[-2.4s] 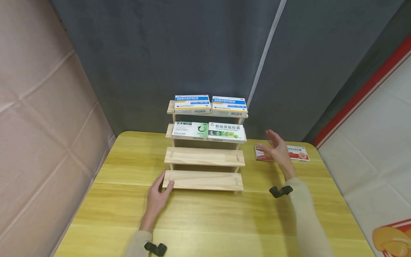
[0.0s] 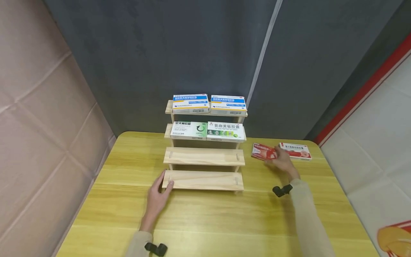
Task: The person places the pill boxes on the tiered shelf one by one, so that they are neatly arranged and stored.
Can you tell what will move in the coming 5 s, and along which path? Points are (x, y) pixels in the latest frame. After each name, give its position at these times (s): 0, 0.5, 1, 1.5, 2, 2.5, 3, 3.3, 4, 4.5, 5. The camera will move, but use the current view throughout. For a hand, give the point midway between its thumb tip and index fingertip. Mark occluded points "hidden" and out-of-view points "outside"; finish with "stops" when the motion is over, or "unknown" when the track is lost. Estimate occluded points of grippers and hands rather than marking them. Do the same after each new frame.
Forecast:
red pill box: (265, 152) (262, 153) (263, 152) (269, 149) (275, 146) (279, 141) (280, 138) (279, 135) (269, 132) (256, 134) (243, 137)
right hand: (271, 154) (273, 157) (274, 157) (279, 156) (286, 154) (289, 150) (290, 147) (289, 145) (282, 142) (270, 143) (258, 145)

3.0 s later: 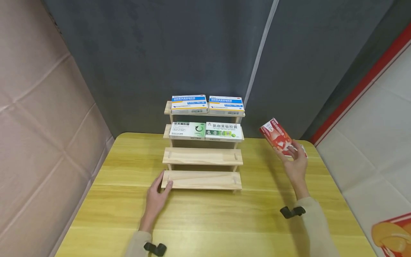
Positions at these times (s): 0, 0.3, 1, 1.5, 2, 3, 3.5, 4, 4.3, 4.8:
red pill box: (277, 136) (276, 133) (266, 129) (253, 130) (241, 134) (211, 150) (200, 157) (192, 157) (187, 156) (186, 154)
right hand: (286, 146) (286, 144) (279, 140) (268, 142) (255, 144) (225, 155) (214, 161) (205, 159) (200, 157) (198, 155)

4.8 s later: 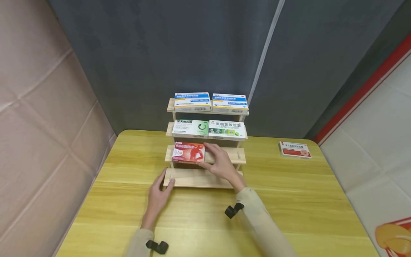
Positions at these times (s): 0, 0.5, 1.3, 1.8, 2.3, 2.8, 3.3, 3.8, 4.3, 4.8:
right hand: (201, 154) (201, 153) (213, 155) (224, 156) (238, 157) (255, 157) (274, 154) (283, 154) (292, 159) (297, 161)

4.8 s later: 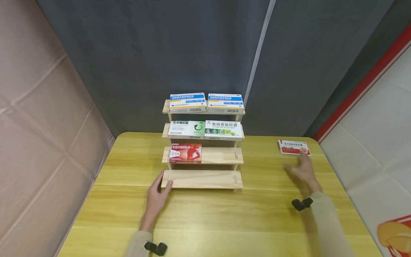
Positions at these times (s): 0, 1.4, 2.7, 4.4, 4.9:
white pill box with red stripe: (294, 147) (283, 146) (281, 147) (290, 140) (290, 140)

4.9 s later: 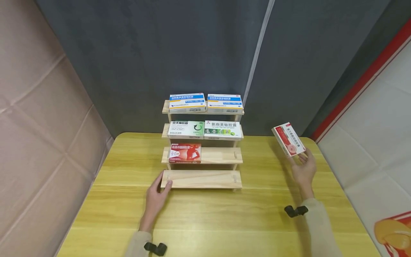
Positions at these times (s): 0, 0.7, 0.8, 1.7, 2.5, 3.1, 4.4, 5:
white pill box with red stripe: (289, 140) (289, 142) (287, 143) (277, 149) (267, 158) (261, 160) (240, 158) (231, 155)
right hand: (298, 152) (298, 156) (298, 157) (288, 163) (283, 168) (279, 169) (258, 162) (248, 159)

